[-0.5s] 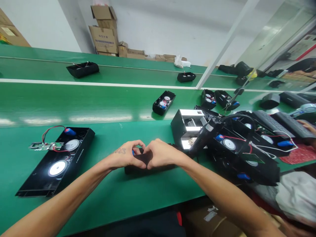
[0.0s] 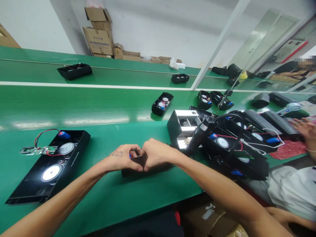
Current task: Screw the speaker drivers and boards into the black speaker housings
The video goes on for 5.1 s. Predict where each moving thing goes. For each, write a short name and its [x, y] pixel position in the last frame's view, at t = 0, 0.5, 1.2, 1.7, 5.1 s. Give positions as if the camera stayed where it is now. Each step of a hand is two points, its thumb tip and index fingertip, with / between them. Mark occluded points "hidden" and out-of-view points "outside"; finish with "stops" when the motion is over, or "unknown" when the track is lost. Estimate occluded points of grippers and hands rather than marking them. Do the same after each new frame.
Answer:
black speaker housing with two drivers: [147, 163] [149, 169] [150, 166] [150, 164] [150, 162]
black electric screwdriver: [198, 137] [198, 137] [251, 139] [245, 148] [189, 159]
left hand: [142, 171]/[140, 159] [139, 182]/[143, 178] unknown
right hand: [147, 172]/[148, 165] [167, 163]/[162, 157] [214, 134]/[225, 130] [212, 146]/[219, 136] [157, 162]/[163, 153]

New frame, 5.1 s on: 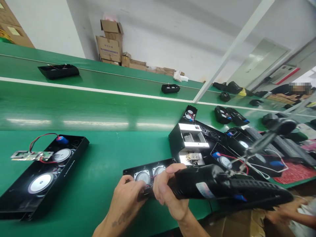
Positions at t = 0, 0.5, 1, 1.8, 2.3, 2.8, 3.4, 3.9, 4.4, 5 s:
black electric screwdriver: [195, 183] [193, 175] [199, 178] [227, 183] [274, 171] [207, 153] [207, 153] [207, 153] [251, 170] [241, 175]
left hand: [142, 188]/[143, 194] [140, 189]/[144, 191] [144, 188]/[146, 187] [137, 194]/[146, 188] [142, 194]/[144, 189] [140, 191]/[145, 190] [140, 190]/[142, 195] [141, 189]/[142, 195] [140, 190]/[138, 190] [138, 189]/[139, 192]
right hand: [161, 184]/[167, 173] [167, 178]/[174, 171] [170, 177]/[177, 168] [196, 179]/[203, 169] [232, 155]/[245, 152] [193, 180]/[207, 170] [156, 194]/[145, 197] [197, 168]/[208, 157] [225, 160]/[229, 158] [207, 168]/[212, 162]

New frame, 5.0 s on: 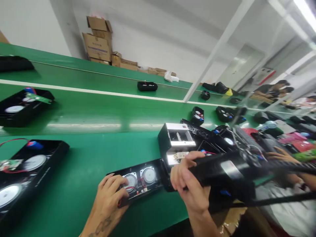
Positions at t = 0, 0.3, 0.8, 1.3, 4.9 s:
black speaker housing with two drivers: [136, 182] [133, 181] [139, 182] [135, 185] [155, 186]
black electric screwdriver: [212, 171] [172, 176] [233, 157] [168, 149] [212, 161]
right hand: [184, 167]/[189, 160] [144, 185]/[151, 178] [208, 147]/[215, 144] [148, 150]/[156, 146] [200, 171]/[207, 165]

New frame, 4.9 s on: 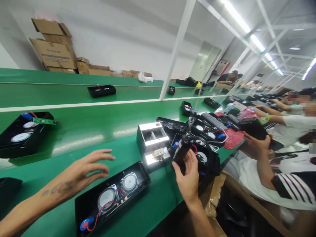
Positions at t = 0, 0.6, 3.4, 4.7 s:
black speaker housing with two drivers: [27, 134] [27, 134] [104, 209] [101, 211]
black electric screwdriver: [182, 151] [170, 148] stops
right hand: [176, 162]/[181, 155] [156, 163]/[151, 167] [107, 177]/[105, 184] [119, 224]/[112, 235]

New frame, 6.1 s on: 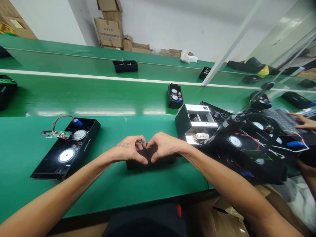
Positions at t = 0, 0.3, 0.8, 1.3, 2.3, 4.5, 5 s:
black speaker housing with two drivers: [151, 157] [149, 156] [150, 153] [151, 152] [157, 156] [151, 153] [150, 150]
black electric screwdriver: [221, 134] [221, 134] [221, 134] [221, 134] [221, 134] hidden [172, 155]
left hand: [147, 163]/[144, 150] [148, 164]/[144, 150] [149, 162]/[141, 150] [149, 162]/[140, 150] [150, 167]/[140, 155] [144, 166]/[148, 167] [147, 164]/[146, 170]
right hand: [152, 163]/[150, 156] [152, 164]/[151, 158] [150, 163]/[152, 157] [150, 164]/[152, 159] [151, 168]/[155, 162] unknown

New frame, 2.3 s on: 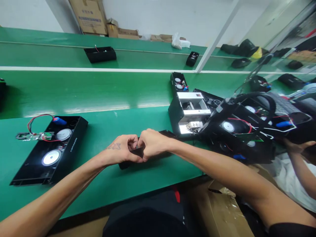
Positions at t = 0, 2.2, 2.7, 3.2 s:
black speaker housing with two drivers: [146, 150] [142, 147] [140, 144] [144, 144]
black electric screwdriver: [215, 118] hidden [159, 146] [171, 146]
left hand: [143, 161]/[132, 150] [138, 160]/[142, 161] [140, 158]/[140, 164] [141, 161]/[143, 164]

